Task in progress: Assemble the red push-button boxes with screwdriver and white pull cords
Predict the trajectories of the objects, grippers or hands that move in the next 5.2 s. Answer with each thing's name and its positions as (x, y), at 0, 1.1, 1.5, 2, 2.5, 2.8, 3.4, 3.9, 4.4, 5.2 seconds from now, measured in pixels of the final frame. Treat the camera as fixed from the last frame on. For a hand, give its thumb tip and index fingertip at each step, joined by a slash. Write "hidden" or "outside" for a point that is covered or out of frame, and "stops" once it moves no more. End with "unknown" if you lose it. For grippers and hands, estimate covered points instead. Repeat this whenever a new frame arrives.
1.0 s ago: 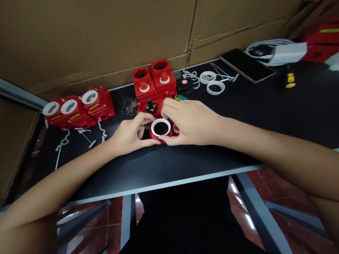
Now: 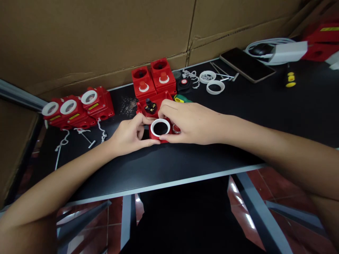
left hand: (162, 145)/(151, 127) (163, 145)/(152, 125) (164, 146)/(149, 126) (163, 144)/(154, 123) (162, 145)/(152, 124) (162, 146)/(150, 126) (163, 145)/(155, 123) (163, 145)/(148, 126) (163, 144)/(153, 120) (162, 146)/(149, 125)

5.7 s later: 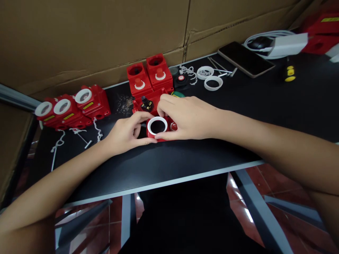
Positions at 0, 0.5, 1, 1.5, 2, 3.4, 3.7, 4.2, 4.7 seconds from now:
white plastic ring: (157, 126) (158, 126) (158, 126) (157, 126) (158, 126) (228, 63) (238, 82) (232, 85) (228, 86)
left hand: (159, 143)/(151, 122) (160, 142)/(144, 126) (159, 143)/(150, 122) (159, 141)/(143, 125) (159, 142)/(149, 122) (159, 142)/(142, 127) (158, 143)/(141, 127) (159, 142)/(142, 127) (159, 144)/(150, 128)
right hand: (153, 137)/(161, 120) (160, 136)/(156, 123) (152, 136)/(161, 118) (160, 135)/(155, 120) (154, 136)/(161, 119) (218, 64)/(230, 65) (234, 82)/(237, 85) (234, 82)/(236, 79) (213, 80)/(221, 84)

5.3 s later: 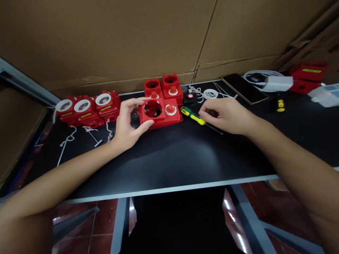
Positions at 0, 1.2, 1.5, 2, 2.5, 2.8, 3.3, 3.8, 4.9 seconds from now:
red box cover with button and round hole: (160, 111) (164, 114) (164, 115) (161, 128) (159, 128) (146, 107) (128, 87) (131, 90) (136, 92)
red box base with black switch: (163, 122) (165, 124) (165, 125) (161, 139) (158, 139) (145, 120) (129, 100) (132, 103) (139, 107)
left hand: (152, 122)/(142, 104) (156, 128)/(152, 106) (154, 130)/(153, 107) (147, 138)/(158, 117) (144, 138)/(155, 111) (131, 123)/(121, 76) (124, 107)/(120, 87) (134, 117)/(133, 98) (132, 109)/(134, 103)
right hand: (199, 115)/(203, 120) (187, 124)/(177, 114) (185, 125)/(177, 115) (175, 151)/(169, 129) (167, 146)/(164, 133) (150, 127)/(150, 111) (129, 100)/(129, 82) (134, 97)/(132, 94) (171, 106)/(164, 105)

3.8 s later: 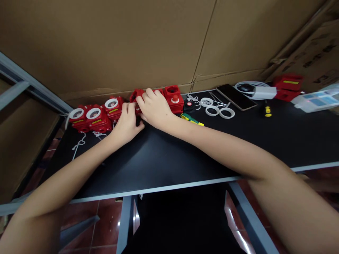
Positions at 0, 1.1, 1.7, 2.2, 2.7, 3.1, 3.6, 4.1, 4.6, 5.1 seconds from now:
red box base with black switch: (138, 111) (144, 114) stops
red button box with white ring and yellow label: (114, 108) (114, 108) (114, 108) (120, 110) (124, 113) (125, 114) (125, 114) (125, 114) (126, 117) (137, 125)
metal T-shaped hammer on white cord: (107, 152) (107, 152) (107, 152) (107, 152) (107, 152) (125, 149) (150, 144) (179, 139) (168, 145) (176, 140)
left hand: (139, 122)/(139, 106) (138, 116)/(140, 110) (137, 114)/(140, 110) (119, 105)/(116, 100) (120, 115)/(123, 105) (119, 142)/(115, 143) (145, 150)/(152, 148) (160, 146)/(174, 140) (115, 116)/(131, 111) (129, 132)/(147, 120)
right hand: (140, 105)/(138, 103) (173, 113)/(167, 112) (168, 124)/(160, 118) (168, 123)/(161, 121) (169, 124)/(161, 122) (169, 124)/(161, 123) (168, 124)/(164, 124) (168, 124)/(163, 123) (174, 150)/(179, 149) (186, 146)/(187, 148)

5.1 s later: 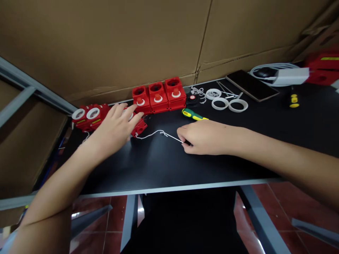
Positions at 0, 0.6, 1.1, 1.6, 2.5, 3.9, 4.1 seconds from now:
left hand: (129, 131)/(146, 118) (168, 142)/(169, 142) (172, 145)/(169, 150) (168, 142)/(168, 143) (173, 143)/(168, 144) (169, 146)/(164, 142) (172, 145)/(163, 140)
right hand: (188, 144)/(189, 146) (190, 146)/(194, 146) (171, 145)/(174, 146) (175, 139)/(178, 144) (172, 142)/(174, 144) (169, 140)/(171, 142) (168, 141)/(171, 143)

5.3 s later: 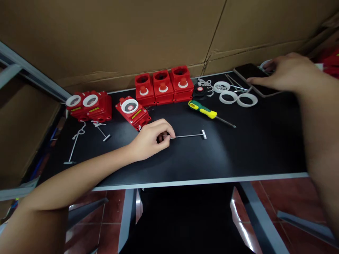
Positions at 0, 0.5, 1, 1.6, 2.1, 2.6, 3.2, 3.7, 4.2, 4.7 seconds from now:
metal T-shaped hammer on white cord: (191, 135) (191, 135) (191, 135) (189, 139) (189, 138) (189, 136) (176, 128) (169, 129) stops
smartphone: hidden (253, 77) (253, 80) (253, 83) hidden hidden (245, 77) stops
left hand: (168, 136)/(173, 140) (167, 137)/(173, 141) (169, 138)/(175, 142) (165, 144)/(172, 146) (166, 143)/(173, 145) (167, 138)/(168, 141) (168, 128)/(161, 126) (170, 128)/(163, 127) (168, 131)/(163, 126) (168, 132)/(168, 132)

